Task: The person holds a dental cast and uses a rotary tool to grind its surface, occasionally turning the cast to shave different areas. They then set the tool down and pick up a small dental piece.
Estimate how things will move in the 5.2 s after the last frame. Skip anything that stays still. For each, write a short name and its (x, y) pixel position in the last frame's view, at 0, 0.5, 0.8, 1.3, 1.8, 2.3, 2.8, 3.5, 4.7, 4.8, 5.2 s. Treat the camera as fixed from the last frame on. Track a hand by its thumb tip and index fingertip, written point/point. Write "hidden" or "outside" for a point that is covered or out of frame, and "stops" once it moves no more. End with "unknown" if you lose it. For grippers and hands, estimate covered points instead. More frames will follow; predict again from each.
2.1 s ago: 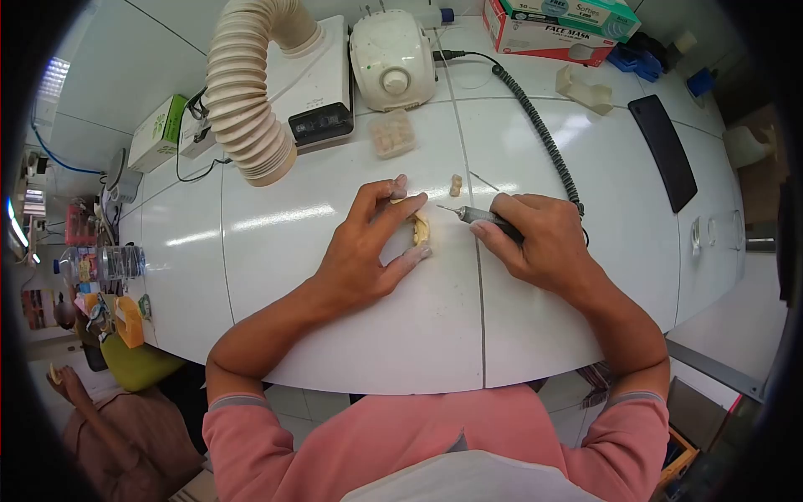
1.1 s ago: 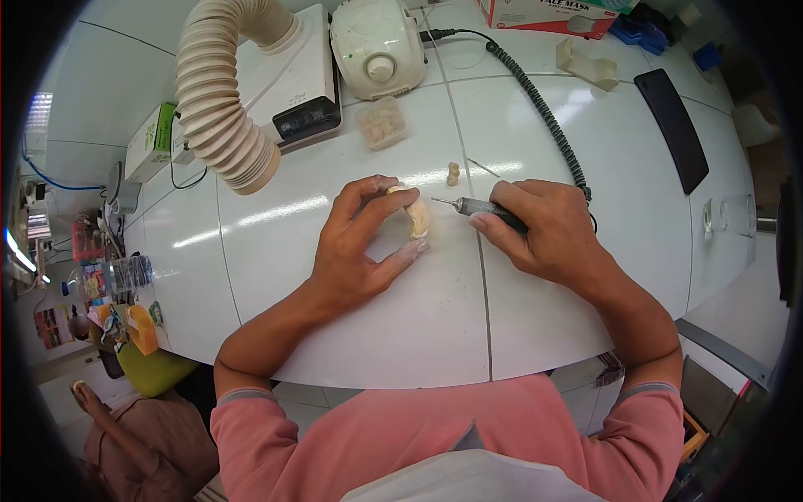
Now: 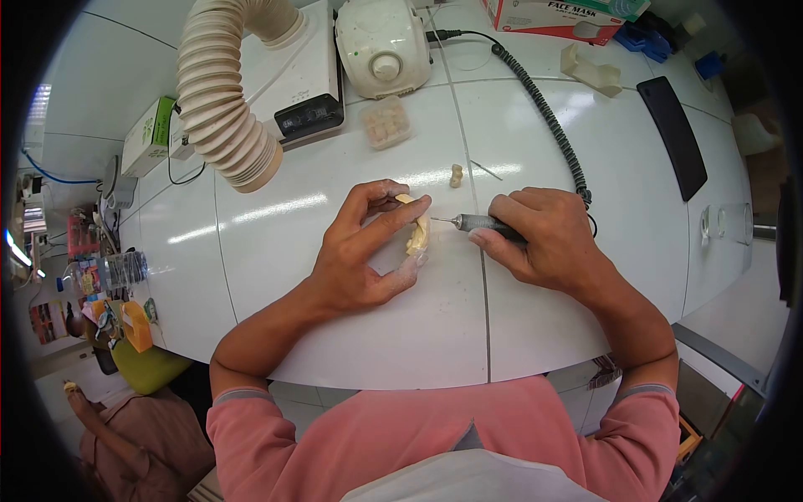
gray corded rotary handpiece: (489, 226) (486, 239) (486, 235) (487, 233) (486, 235) (485, 235) (485, 236) (485, 236) (484, 240) (484, 238) (481, 246)
left hand: (407, 258)/(420, 202) (407, 257)/(402, 186) (411, 258)/(403, 188) (415, 263)/(408, 191) (414, 264)/(408, 189) (415, 264)/(404, 188) stops

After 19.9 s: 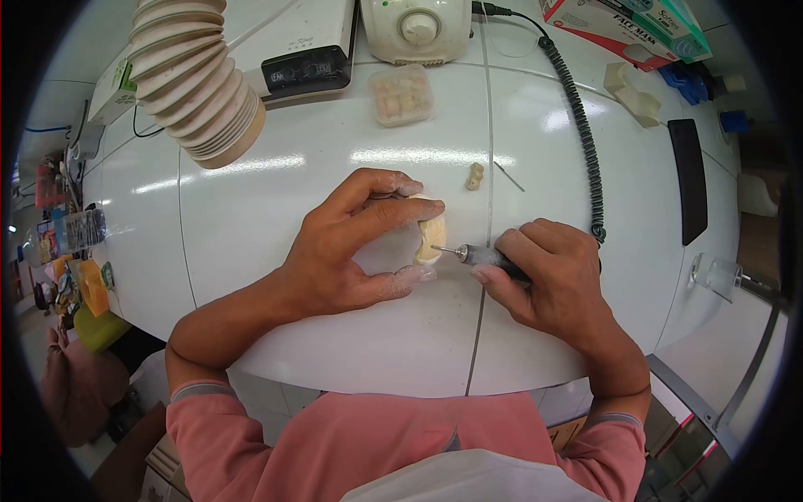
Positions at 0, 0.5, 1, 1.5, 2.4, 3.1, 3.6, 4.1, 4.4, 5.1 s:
yellow dental cast: (432, 231) (431, 231) (432, 232) (429, 233) (418, 230) (420, 233) (419, 228) (426, 236) (423, 237) (415, 233)
gray corded rotary handpiece: (494, 259) (495, 256) (498, 254) (515, 228) stops
left hand: (407, 279)/(430, 210) (409, 279)/(429, 210) (413, 277)/(431, 210) (412, 263)/(435, 212) (401, 256)/(437, 205) (408, 261)/(439, 211) (405, 260)/(433, 203) (419, 268)/(433, 216) (419, 270)/(449, 216) (411, 267)/(423, 221)
right hand: (476, 271)/(509, 259) (476, 270)/(510, 258) (478, 264)/(510, 256) (496, 236)/(528, 236) stops

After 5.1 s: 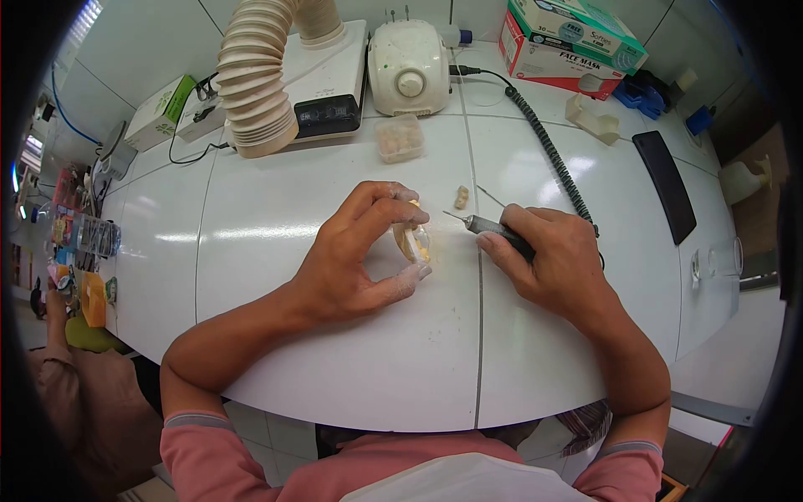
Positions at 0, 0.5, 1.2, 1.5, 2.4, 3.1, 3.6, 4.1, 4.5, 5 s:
yellow dental cast: (412, 235) (411, 236) (414, 237) (418, 238) (421, 243) stops
gray corded rotary handpiece: (498, 232) (498, 233) (491, 248) stops
left hand: (410, 272)/(417, 220) (411, 272)/(420, 206) (408, 274)/(425, 210) (408, 277)/(431, 203) (403, 280)/(427, 203) (403, 280)/(427, 204) (408, 281)/(428, 205) (411, 286)/(427, 205) stops
right hand: (484, 241)/(512, 238) (483, 242)/(511, 237) (475, 256)/(501, 248) (474, 257)/(502, 249) stops

